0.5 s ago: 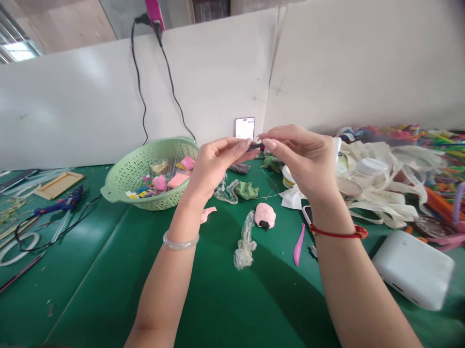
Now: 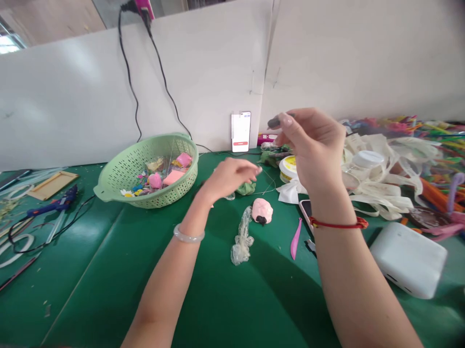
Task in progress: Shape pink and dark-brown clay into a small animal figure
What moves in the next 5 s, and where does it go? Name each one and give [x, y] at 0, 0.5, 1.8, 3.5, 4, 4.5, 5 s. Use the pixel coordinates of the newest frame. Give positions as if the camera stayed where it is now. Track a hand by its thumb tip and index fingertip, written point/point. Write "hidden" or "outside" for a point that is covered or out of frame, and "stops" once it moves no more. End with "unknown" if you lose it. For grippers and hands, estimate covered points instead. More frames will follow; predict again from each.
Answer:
pink clay body with dark patch: [262, 211] [269, 211] [237, 131] [244, 126] [246, 158] [254, 155] [255, 157]
small tapered dark-brown clay strip: [275, 122] [274, 124] [263, 120] [276, 117] [253, 126] [247, 127] [242, 131]
left hand: [267, 169]/[262, 175] [273, 224]/[267, 205] [237, 109]/[238, 124] [237, 109]/[252, 132] [249, 126]/[249, 151] [258, 127]/[243, 158] [253, 131]/[244, 150]
right hand: [278, 118]/[274, 124] [281, 115]/[275, 124] [262, 119]/[254, 120] [246, 127]/[252, 136] [253, 137]/[249, 142] [261, 122]/[262, 145] [262, 125]/[259, 148]

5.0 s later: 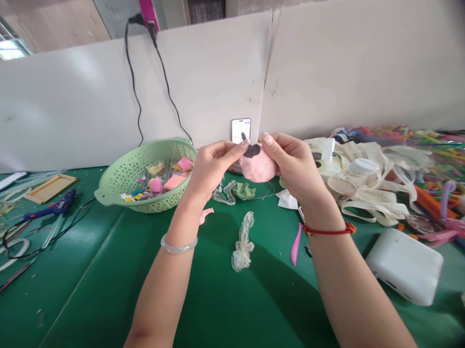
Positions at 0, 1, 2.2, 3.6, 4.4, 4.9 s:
pink clay body with dark patch: [258, 165] [265, 166] [254, 162] [248, 157] [250, 156] [247, 161]
small tapered dark-brown clay strip: [244, 138] [248, 137] [247, 133] [243, 140] [242, 127] [235, 131]
left hand: [255, 139]/[245, 157] [265, 141]/[249, 176] [263, 135]/[256, 140] [248, 127]/[248, 138] [243, 117]/[251, 146] [248, 127]/[246, 141]
right hand: [263, 133]/[260, 155] [258, 138]/[257, 156] [257, 136]/[254, 157] [249, 139]/[245, 149] [255, 134]/[250, 151] [247, 139]/[247, 153]

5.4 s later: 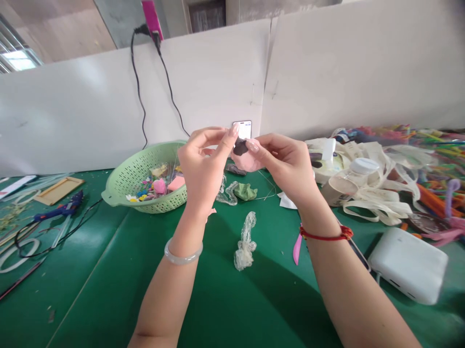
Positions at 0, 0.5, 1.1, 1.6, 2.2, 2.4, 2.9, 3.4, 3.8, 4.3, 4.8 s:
pink clay body with dark patch: [246, 160] [244, 163] [244, 164] [251, 160] [255, 163] [257, 163] [265, 162] [256, 170] [241, 175] [245, 220] [230, 225]
small tapered dark-brown clay strip: [237, 136] [235, 143] [234, 143] [244, 131] [243, 136] [244, 137] [254, 132] [242, 158] [233, 171] [241, 225] [244, 239]
left hand: [240, 127]/[234, 137] [236, 129]/[236, 147] [236, 127]/[232, 144] [222, 121]/[241, 145] [242, 132]/[247, 155] [248, 136]/[247, 162] [249, 142]/[252, 151] [256, 168]/[253, 160] [245, 184]/[241, 161] [234, 221]/[257, 201] [221, 220]/[233, 208]
right hand: [248, 144]/[245, 156] [245, 147]/[240, 159] [246, 146]/[241, 160] [256, 140]/[250, 156] [257, 141]/[258, 160] [256, 140]/[259, 160] [267, 135]/[258, 152] [264, 143]/[249, 160] [242, 167]/[242, 169] [242, 207]/[239, 215] [243, 235]/[243, 250]

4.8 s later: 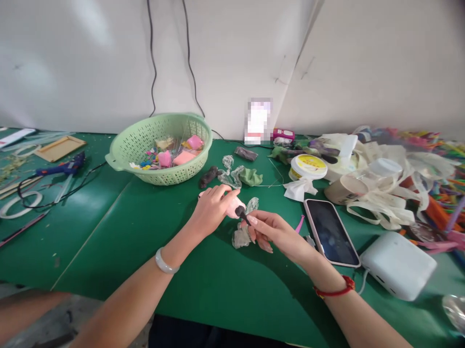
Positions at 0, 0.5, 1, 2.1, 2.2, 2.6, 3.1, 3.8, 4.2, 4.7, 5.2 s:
pink clay body with dark patch: [233, 205] [233, 205] [234, 205] [242, 208] [243, 207] [244, 206] [243, 205] [242, 205] [240, 203] [230, 198] [234, 201]
small tapered dark-brown clay strip: [246, 219] [251, 207] [252, 209] [257, 210] [257, 210] [260, 208] [259, 209] [260, 208] [259, 204] [235, 183] [242, 187]
crumpled clear plastic wrap: [243, 232] [243, 232] [243, 232] [243, 232] [243, 232] [243, 232] [243, 232] [243, 232] [243, 232] [245, 226] [288, 166]
left hand: [225, 200]/[238, 190] [229, 204]/[236, 201] [232, 208]/[240, 206] [254, 221]/[245, 195] [256, 222]/[247, 194] [256, 219]/[245, 193] [256, 219]/[244, 192] [255, 217]/[243, 192] [252, 214]/[241, 193] [247, 193]/[234, 198] [244, 200]/[231, 199]
right hand: [248, 216]/[245, 230] [249, 212]/[249, 215] [250, 215]/[249, 216] [259, 207]/[261, 219] [258, 207]/[261, 219] [264, 201]/[263, 221] [263, 201]/[265, 222] [265, 200]/[266, 223] [272, 195]/[263, 219] [240, 230]/[246, 217] [299, 183]/[315, 173]

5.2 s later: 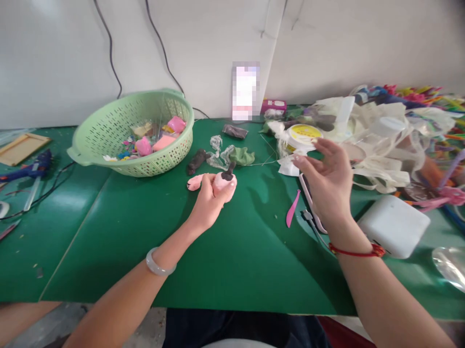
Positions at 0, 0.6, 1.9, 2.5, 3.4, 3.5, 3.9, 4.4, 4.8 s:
pink clay body with dark patch: [225, 185] [238, 195] [237, 194] [239, 195] [243, 195] [243, 197] [244, 198] [246, 214] [250, 213]
small tapered dark-brown clay strip: [231, 168] [254, 184] [248, 178] [253, 181] [247, 172] [245, 173] [241, 176] [237, 192] [242, 193]
left hand: [235, 181]/[221, 183] [254, 202]/[239, 194] [251, 195]/[239, 192] [254, 200]/[243, 195] [238, 182]/[242, 193] [231, 178]/[238, 187] [231, 183]/[237, 186] [199, 169]/[194, 162] [199, 167]/[194, 162]
right hand: [293, 156]/[310, 142] [259, 177]/[261, 187] [253, 188]/[244, 187] [255, 187]/[252, 191] [248, 187]/[249, 197] [248, 187]/[251, 201] [249, 187]/[251, 202] [242, 202]/[255, 218] [252, 187]/[267, 205]

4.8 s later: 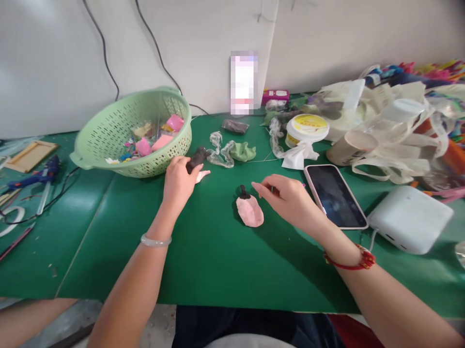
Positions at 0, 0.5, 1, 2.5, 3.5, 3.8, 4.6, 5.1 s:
long dark-brown clay lump: [196, 159] [200, 146] [255, 183] [192, 161] [186, 165] [186, 165] [186, 165] [189, 161]
small dark-brown clay ball: hidden hidden hidden [271, 170] [253, 195] [252, 197] hidden hidden
left hand: [199, 165]/[194, 161] [191, 157]/[193, 151] [237, 192]/[246, 178] [187, 166]/[185, 156] [249, 199]/[252, 193] [252, 201]/[259, 184] [234, 186]/[241, 188] [182, 161]/[185, 158]
right hand: [253, 184]/[269, 201] [258, 173]/[268, 195] [262, 170]/[270, 195] [274, 161]/[262, 165] [260, 172]/[257, 215] [251, 179]/[254, 212] [258, 177]/[260, 202] [257, 180]/[248, 184]

